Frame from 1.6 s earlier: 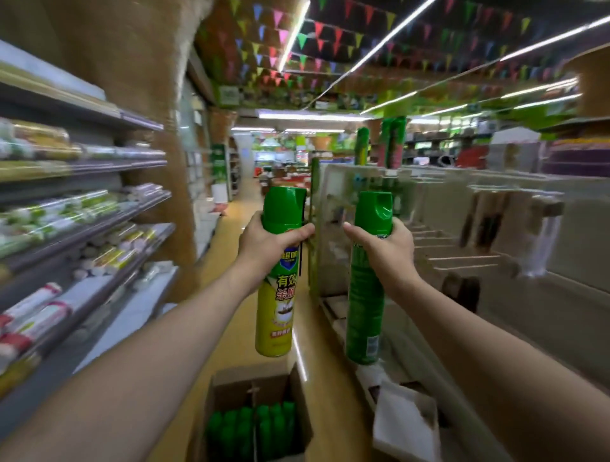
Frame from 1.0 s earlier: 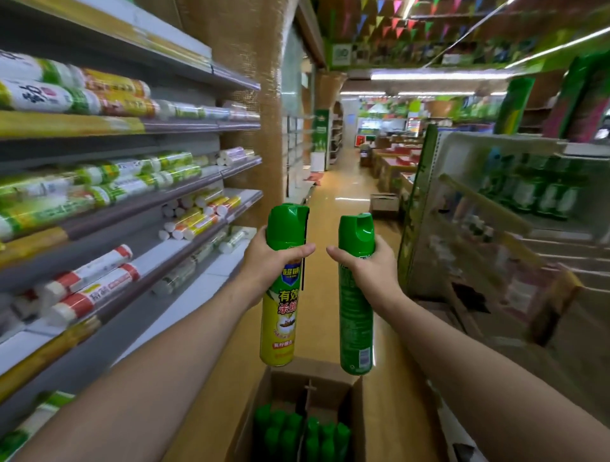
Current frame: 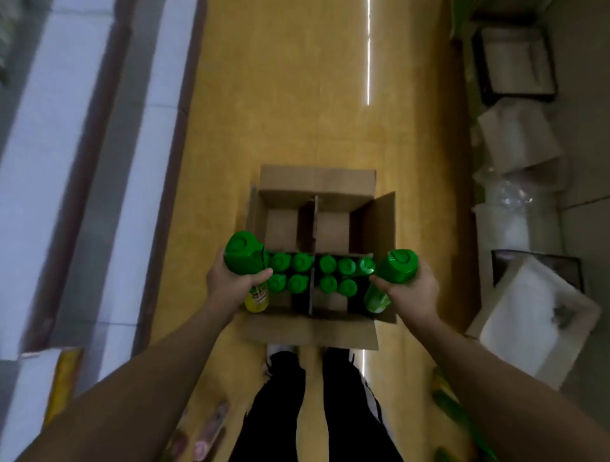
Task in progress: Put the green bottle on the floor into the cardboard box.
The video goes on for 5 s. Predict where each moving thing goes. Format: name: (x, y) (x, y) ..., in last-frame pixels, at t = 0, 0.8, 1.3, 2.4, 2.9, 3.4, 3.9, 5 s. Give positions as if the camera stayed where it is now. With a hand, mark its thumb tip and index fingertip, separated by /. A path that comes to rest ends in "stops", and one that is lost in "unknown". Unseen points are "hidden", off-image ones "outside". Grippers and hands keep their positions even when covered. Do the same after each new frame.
green and yellow spray can: (250, 270) (249, 270) (255, 276) (262, 280) (265, 293) hidden hidden hidden
green spray can: (391, 278) (371, 285) (365, 288) (367, 286) (366, 285) hidden hidden hidden
left hand: (271, 270)/(242, 246) (265, 274)/(241, 267) (271, 276)/(243, 275) (256, 266)/(255, 274) (287, 229)/(262, 231) outside unknown
right hand: (371, 281)/(395, 260) (360, 291)/(382, 278) (356, 296)/(372, 280) (358, 294)/(374, 277) (356, 262)/(376, 241) outside unknown

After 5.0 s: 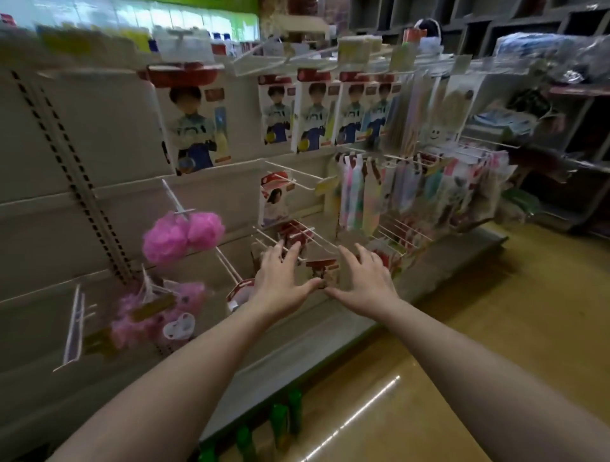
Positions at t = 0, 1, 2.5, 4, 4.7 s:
green and yellow spray can: (279, 426) (279, 426) (244, 359) hidden hidden
green and blue spray can: (295, 410) (295, 410) (277, 334) hidden hidden
left hand: (321, 276)/(296, 239) (293, 424)/(277, 421) (261, 353)/(235, 346) unknown
right hand: (322, 285)/(340, 243) (307, 413)/(313, 389) (270, 345)/(268, 321) unknown

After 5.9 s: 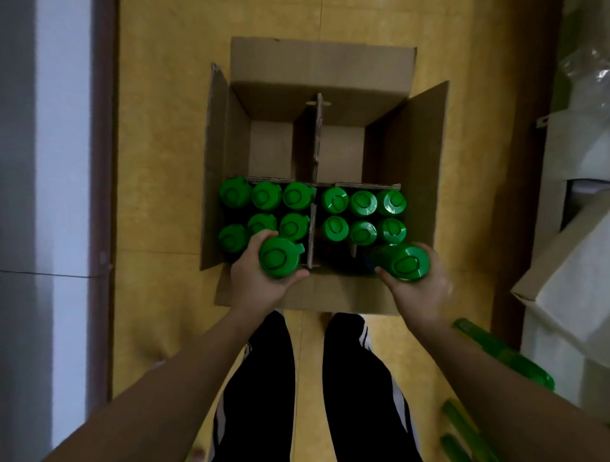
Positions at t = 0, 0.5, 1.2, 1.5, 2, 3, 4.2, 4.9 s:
green and yellow spray can: (280, 257) (294, 259) (295, 258) (297, 259) (297, 259) (297, 259) hidden hidden
green and blue spray can: (398, 261) (388, 259) (386, 262) (384, 264) (384, 264) (384, 264) hidden hidden
left hand: (308, 274)/(278, 235) (317, 274)/(287, 246) (319, 269)/(282, 244) (245, 259)/(231, 245) (234, 257)/(222, 220) (239, 240)/(222, 201) unknown
right hand: (377, 270)/(409, 247) (369, 264)/(397, 246) (369, 267)/(401, 248) (311, 256)/(318, 250) (255, 240)/(247, 233) (244, 244)/(240, 236) unknown

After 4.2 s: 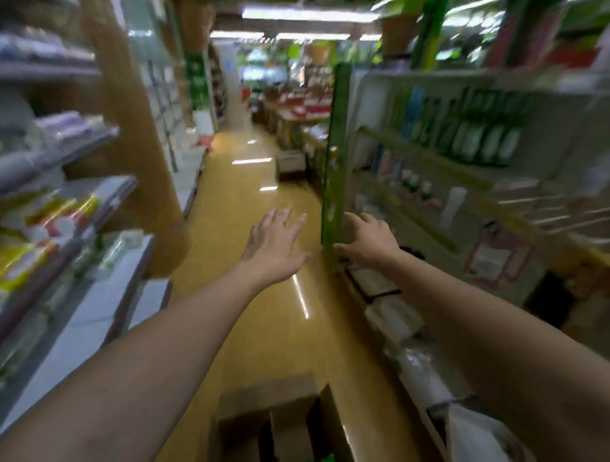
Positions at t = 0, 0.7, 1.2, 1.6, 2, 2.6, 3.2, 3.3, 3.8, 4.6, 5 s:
green and yellow spray can: hidden outside outside outside outside outside outside outside hidden (467, 425) (273, 340)
green spray can: hidden outside outside outside outside outside outside outside hidden outside (362, 342)
left hand: (311, 252)/(302, 211) outside unknown

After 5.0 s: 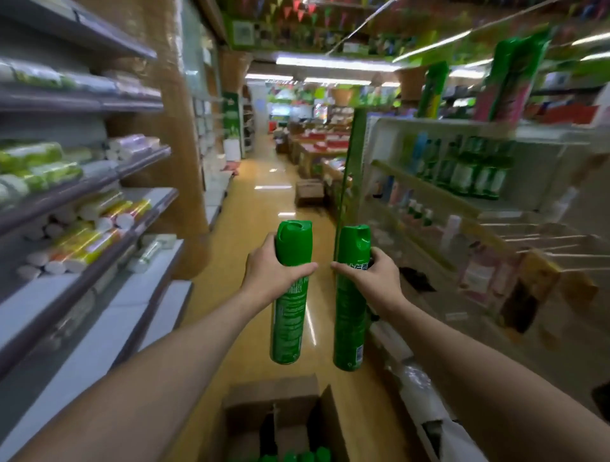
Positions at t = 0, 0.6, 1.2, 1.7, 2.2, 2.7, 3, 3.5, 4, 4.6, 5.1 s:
green and yellow spray can: (291, 291) (259, 403) outside outside outside outside outside outside outside stops
green spray can: (352, 296) (317, 394) outside outside outside outside stops
left hand: (318, 265)/(291, 243) (274, 403)/(250, 388) outside outside outside outside outside outside (275, 333)/(260, 319) (363, 188)/(353, 158) (551, 303)/(561, 255)
right hand: (331, 267)/(349, 256) (302, 387)/(316, 371) outside/(320, 454) outside outside outside outside outside (291, 338)/(302, 321) (389, 197)/(411, 164) (601, 333)/outside

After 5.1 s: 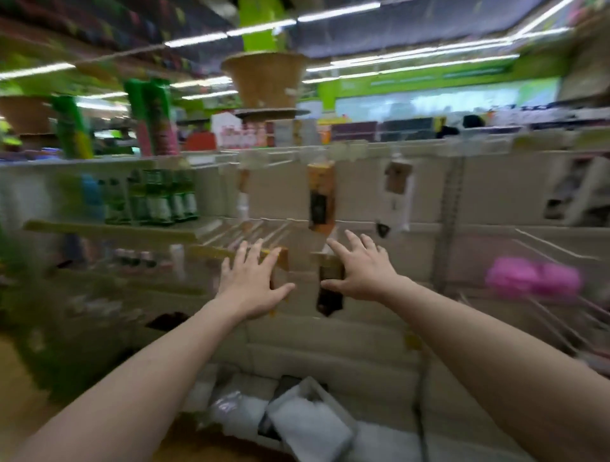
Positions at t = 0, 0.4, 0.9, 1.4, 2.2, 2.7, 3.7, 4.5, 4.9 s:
green and blue spray can: hidden outside outside outside outside (356, 453) outside outside outside
left hand: (294, 281)/(277, 246) (429, 358)/(407, 316) (427, 416)/(395, 384) outside/(359, 454) outside (322, 461)/(290, 453) outside outside outside
right hand: (320, 281)/(329, 237) (450, 364)/(459, 315) (459, 429)/(459, 388) outside outside outside/(353, 435) outside outside outside

